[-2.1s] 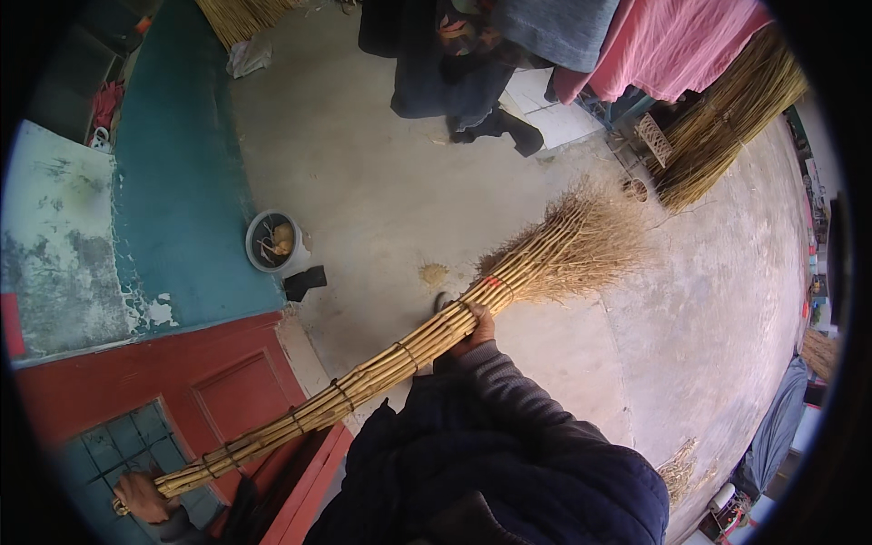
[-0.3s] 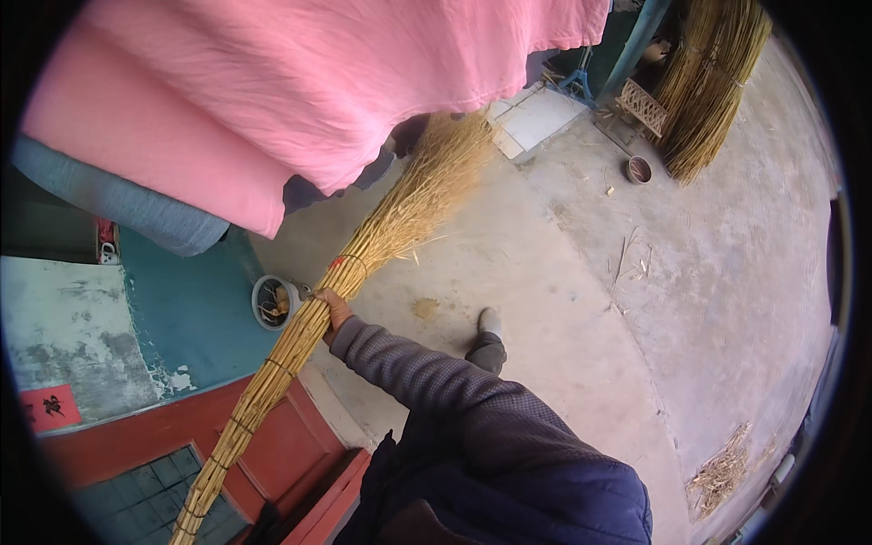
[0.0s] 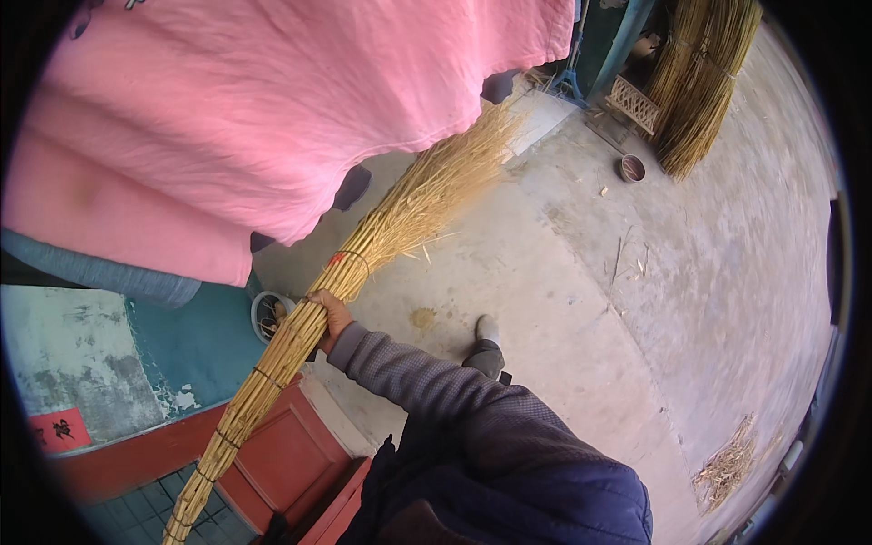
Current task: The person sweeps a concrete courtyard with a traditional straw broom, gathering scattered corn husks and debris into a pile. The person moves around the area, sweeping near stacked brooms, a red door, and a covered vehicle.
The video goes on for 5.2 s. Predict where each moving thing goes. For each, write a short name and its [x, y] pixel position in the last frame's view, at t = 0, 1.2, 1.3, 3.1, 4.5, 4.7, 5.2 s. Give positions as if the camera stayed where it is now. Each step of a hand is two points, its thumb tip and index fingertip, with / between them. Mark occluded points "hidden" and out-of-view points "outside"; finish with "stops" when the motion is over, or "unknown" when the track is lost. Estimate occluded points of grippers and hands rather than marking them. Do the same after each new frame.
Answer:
long straw broom: [327, 293] [414, 163] [426, 149] [381, 213] [441, 291] [456, 309] [651, 438]
left hand: outside [147, 438]/[135, 432] [161, 406]/[154, 406] [104, 472]/[96, 475] [105, 307]/[98, 305] [113, 332]/[104, 327] [439, 439]/[432, 437]
right hand: [315, 290]/[309, 292] [404, 162]/[396, 163] [428, 138]/[420, 140] [356, 215]/[344, 218] [430, 284]/[424, 283] [445, 300]/[436, 300] [654, 425]/[647, 423]

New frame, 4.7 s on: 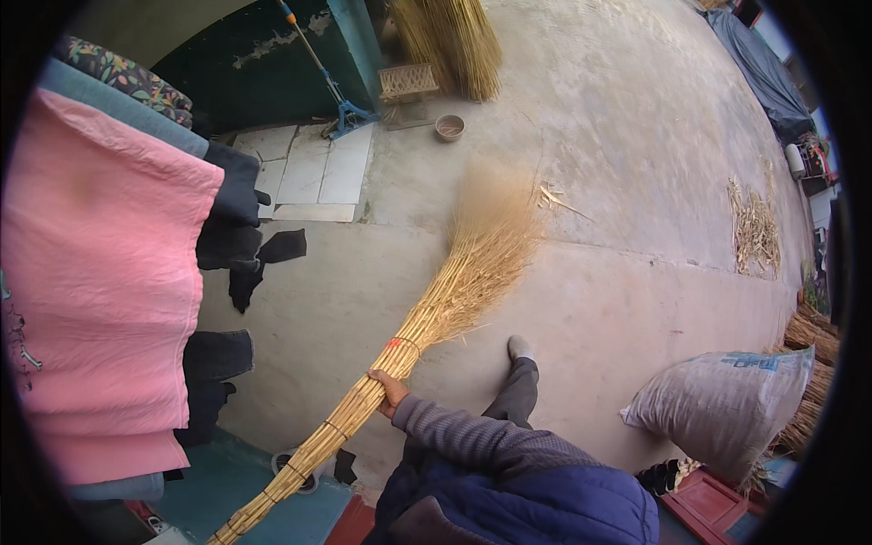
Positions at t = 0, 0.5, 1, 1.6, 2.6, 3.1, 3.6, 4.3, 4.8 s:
long straw broom: [384, 373] [647, 306] [599, 332] [542, 312] [697, 227] [631, 165] [700, 164] [680, 95] [724, 127]
left hand: outside [460, 473]/[452, 478] [391, 532]/[380, 534] outside [585, 347]/[586, 341] [585, 352]/[569, 360] [648, 170]/[649, 164] [661, 62]/[653, 54] [646, 52]/[637, 48]
right hand: [371, 373]/[368, 377] [645, 290]/[638, 294] [589, 326]/[580, 326] [523, 313]/[515, 317] [685, 228]/[682, 228] [612, 169]/[605, 175] [684, 174]/[679, 178] [662, 104]/[657, 109] [715, 134]/[712, 139]

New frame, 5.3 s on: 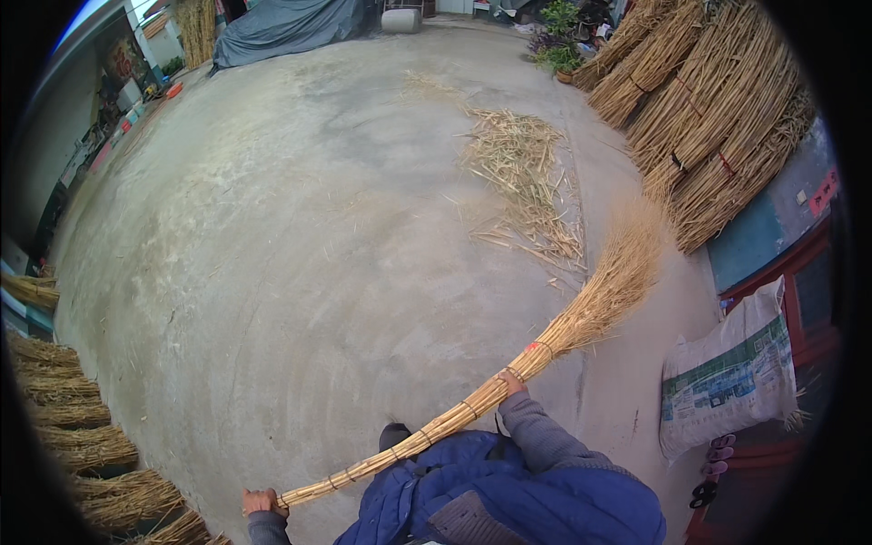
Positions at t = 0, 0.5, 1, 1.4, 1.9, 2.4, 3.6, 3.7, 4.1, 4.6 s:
long straw broom: [507, 379] [488, 391] [455, 265] [446, 209] [444, 236] [427, 283] [402, 197] [391, 185] [372, 142] [355, 102]
pile of dry corn husks: [522, 174] [522, 174] [517, 144] [497, 116] [503, 156] stops
left hand: [276, 504]/[272, 503] [236, 363]/[235, 362] [216, 278]/[208, 277] [242, 321]/[228, 319] [235, 333]/[226, 334] [220, 276]/[214, 273] [225, 256]/[221, 255] [221, 252]/[218, 250] [216, 224]/[212, 224] [216, 203]/[211, 204]
right hand: [502, 373]/[503, 372] [486, 386]/[481, 385] [449, 274]/[442, 277] [441, 213]/[440, 220] [443, 237]/[444, 243] [443, 298]/[441, 301] [429, 208]/[429, 211] [423, 196]/[425, 198] [409, 152]/[408, 158] [374, 111]/[376, 116]

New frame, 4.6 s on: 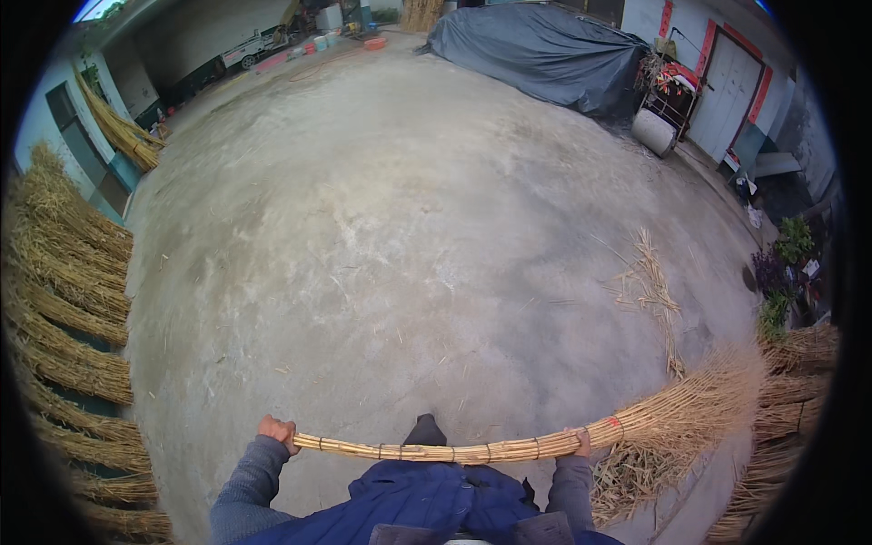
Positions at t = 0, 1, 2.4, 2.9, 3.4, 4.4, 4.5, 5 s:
long straw broom: [568, 441] [555, 239] [626, 191] [643, 168] [657, 148] [688, 173] [694, 177] [716, 227]
pile of dry corn husks: [640, 466] [640, 466] [707, 215] [674, 422] stops
left hand: [295, 438]/[288, 435] [344, 248]/[332, 244] [536, 94]/[538, 92] [539, 80]/[541, 78] [583, 59]/[586, 57] [624, 79]/[623, 75] [637, 78]/[636, 74] [671, 131]/[671, 128]
right hand: [581, 433]/[579, 430] [549, 245]/[547, 247] [625, 220]/[623, 222] [640, 182]/[637, 184] [649, 165]/[647, 166] [684, 185]/[681, 185] [686, 188]/[683, 189] [707, 250]/[705, 251]

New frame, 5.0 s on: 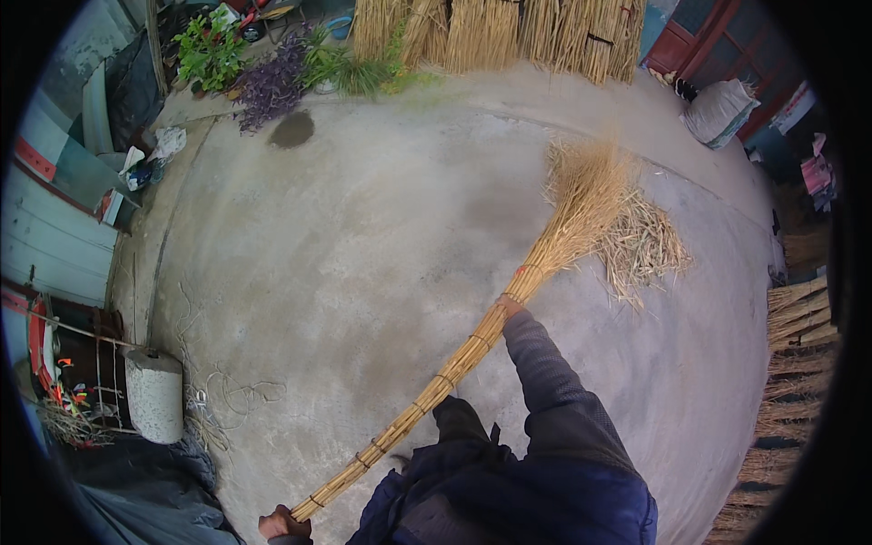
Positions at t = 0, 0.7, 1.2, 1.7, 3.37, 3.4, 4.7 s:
long straw broom: [501, 311] [473, 461] outside [546, 461] outside outside outside
left hand: [301, 516]/[289, 516] [203, 407]/[195, 401] [318, 381]/[313, 380] [187, 455]/[172, 446] outside outside outside
right hand: [499, 299]/[495, 301] [467, 451]/[469, 445] [454, 538]/[452, 533] [534, 429]/[529, 423] outside outside outside

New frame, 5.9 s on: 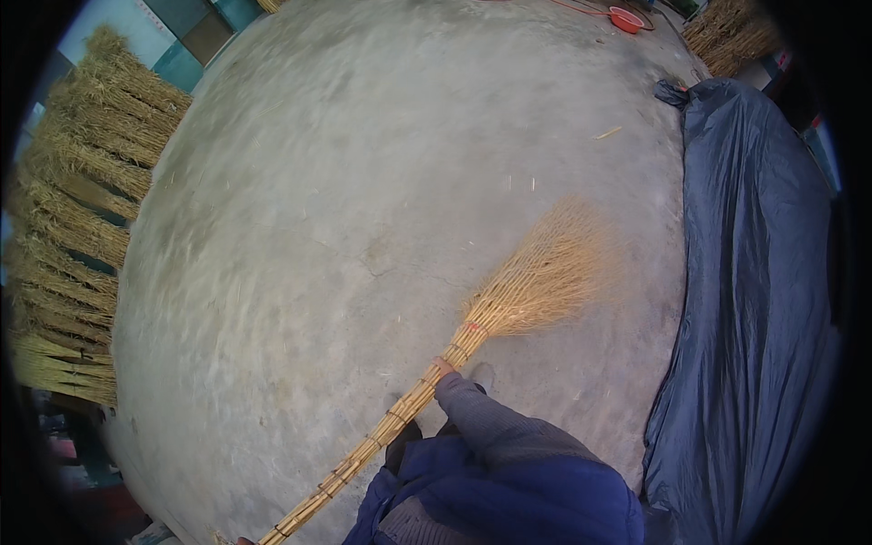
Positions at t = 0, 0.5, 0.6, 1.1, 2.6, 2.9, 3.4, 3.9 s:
long straw broom: [446, 365] [422, 257] [465, 236] [597, 165] [610, 56] [574, 26] [617, 16] [619, 5]
left hand: [266, 544]/outside [260, 478]/[247, 483] [272, 434]/[259, 439] [399, 178]/[394, 176] [552, 28]/[544, 24] [551, 2]/outside outside outside
right hand: [430, 356]/[428, 360] [406, 260]/[410, 265] [449, 241]/[452, 246] [594, 187]/[592, 192] [596, 76]/[595, 80] [564, 30]/[563, 36] [612, 30]/[611, 33] [618, 26]/[618, 30]

